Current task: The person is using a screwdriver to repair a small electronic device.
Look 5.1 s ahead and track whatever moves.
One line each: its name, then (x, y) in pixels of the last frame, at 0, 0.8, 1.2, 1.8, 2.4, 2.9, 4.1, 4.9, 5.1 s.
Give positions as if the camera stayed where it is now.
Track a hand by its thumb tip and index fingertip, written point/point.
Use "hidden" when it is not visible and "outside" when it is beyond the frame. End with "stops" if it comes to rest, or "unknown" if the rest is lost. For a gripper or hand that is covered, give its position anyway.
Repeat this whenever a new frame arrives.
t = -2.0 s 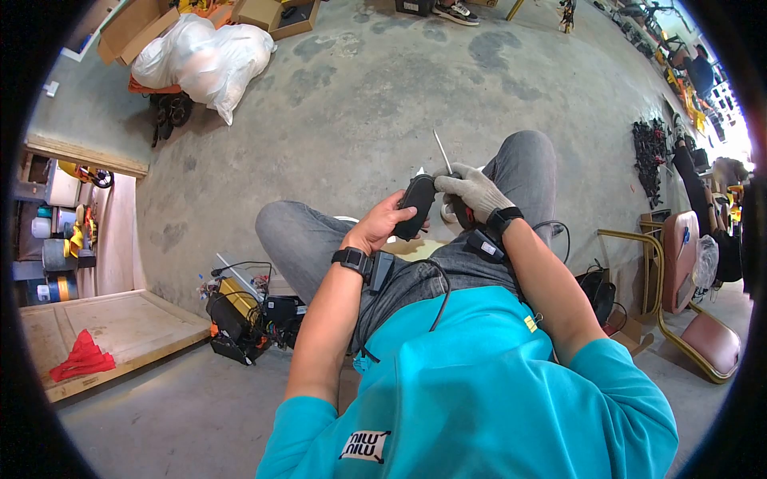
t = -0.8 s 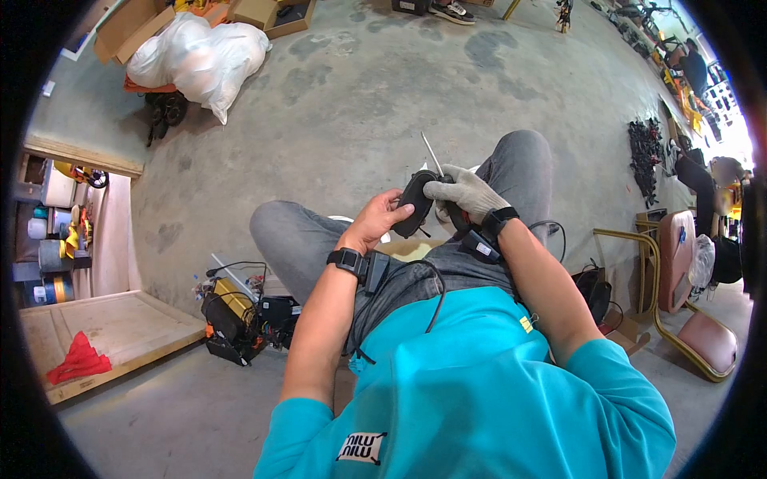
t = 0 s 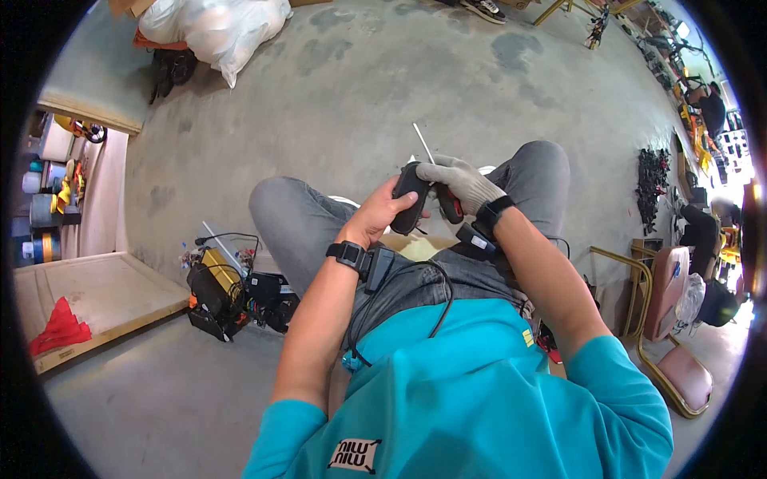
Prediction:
black oval electronic device: (410, 198) (376, 178) (381, 184) (384, 193) (379, 187) (370, 182) stops
screwdriver with black and red handle: (436, 171) (442, 199) (439, 190) (435, 183) (432, 172) (420, 144) (432, 189) stops
left hand: (416, 193)/(420, 183) (377, 183)/(379, 168) (378, 192)/(383, 177) (380, 194)/(387, 186) (379, 187)/(377, 169) (370, 178)/(375, 170) (371, 169)/(374, 165) (366, 169)/(368, 167) (365, 169)/(367, 168)
right hand: (419, 167)/(415, 175) (432, 190)/(433, 199) (430, 193)/(438, 203) (426, 187)/(435, 196) (427, 177)/(433, 183) (426, 154)/(421, 148) (444, 203)/(434, 189) (447, 212)/(433, 191) (446, 213)/(432, 193)

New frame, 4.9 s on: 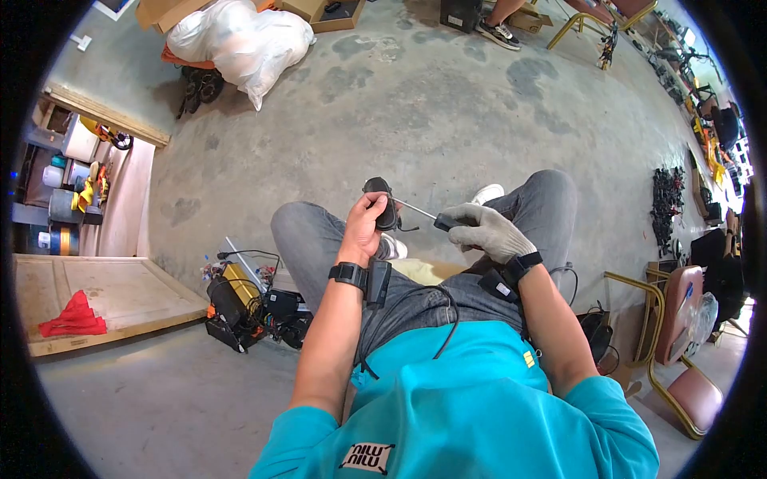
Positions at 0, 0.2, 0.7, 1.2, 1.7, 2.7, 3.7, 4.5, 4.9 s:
screwdriver with black and red handle: (442, 222) (442, 222) (443, 222) (443, 223) (442, 217) (446, 203) (459, 188) stops
right hand: (454, 238)/(443, 219) (454, 239)/(442, 220) (455, 238)/(445, 222) (455, 238)/(445, 223) (463, 232)/(454, 213) (474, 207)/(474, 197) (487, 194)/(484, 186) stops

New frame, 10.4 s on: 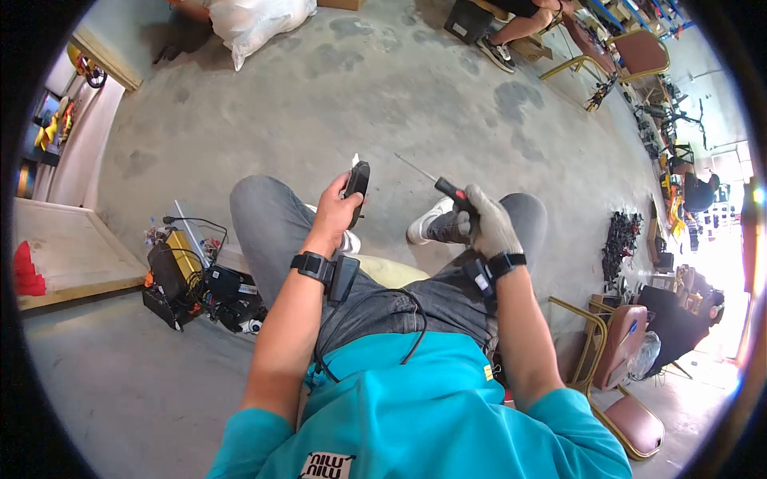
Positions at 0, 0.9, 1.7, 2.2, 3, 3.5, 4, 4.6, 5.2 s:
screwdriver with black and red handle: (441, 184) (435, 190) (430, 195) (428, 175) (434, 195) (439, 205) (438, 206) (434, 207) (441, 200)
left hand: (361, 195)/(358, 173) (359, 208)/(356, 189) (358, 209)/(353, 176) (363, 201)/(371, 193) (364, 187)/(370, 174) (373, 195)/(379, 188) (372, 195)/(375, 192) (371, 199)/(373, 197) (365, 198)/(360, 175)
right hand: (471, 187)/(458, 199) (434, 187)/(438, 196) (427, 192)/(433, 200) (438, 174)/(436, 177) (467, 194)/(458, 197) (471, 200)/(462, 209) (469, 201)/(460, 211) (460, 212)/(455, 204) (467, 207)/(462, 199)

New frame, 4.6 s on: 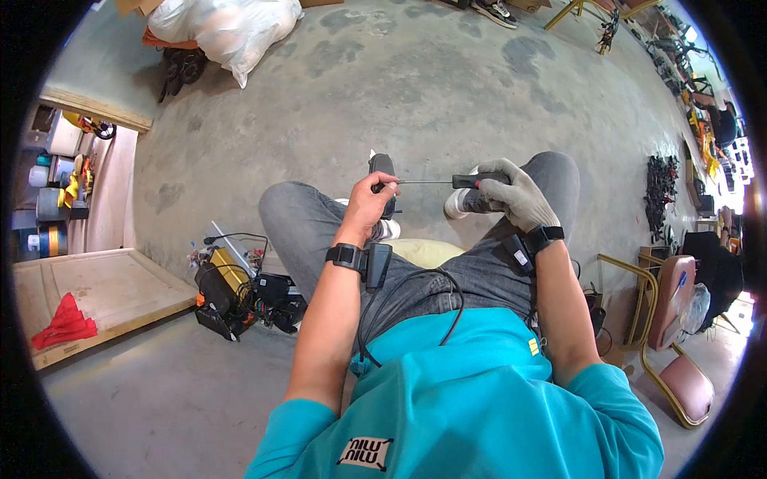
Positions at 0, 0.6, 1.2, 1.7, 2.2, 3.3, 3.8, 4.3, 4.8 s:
screwdriver with black and red handle: (455, 181) (461, 173) (465, 167) (463, 169) (462, 170) stops
left hand: (393, 184)/(395, 182) (387, 185)/(378, 163) (371, 167)/(387, 156) (384, 174)/(387, 160) (389, 176)/(388, 160) (390, 180)/(385, 174) stops
right hand: (483, 181)/(477, 174) (488, 176)/(483, 168) (495, 170)/(487, 162) (492, 171)/(485, 164) (491, 174)/(484, 165) stops

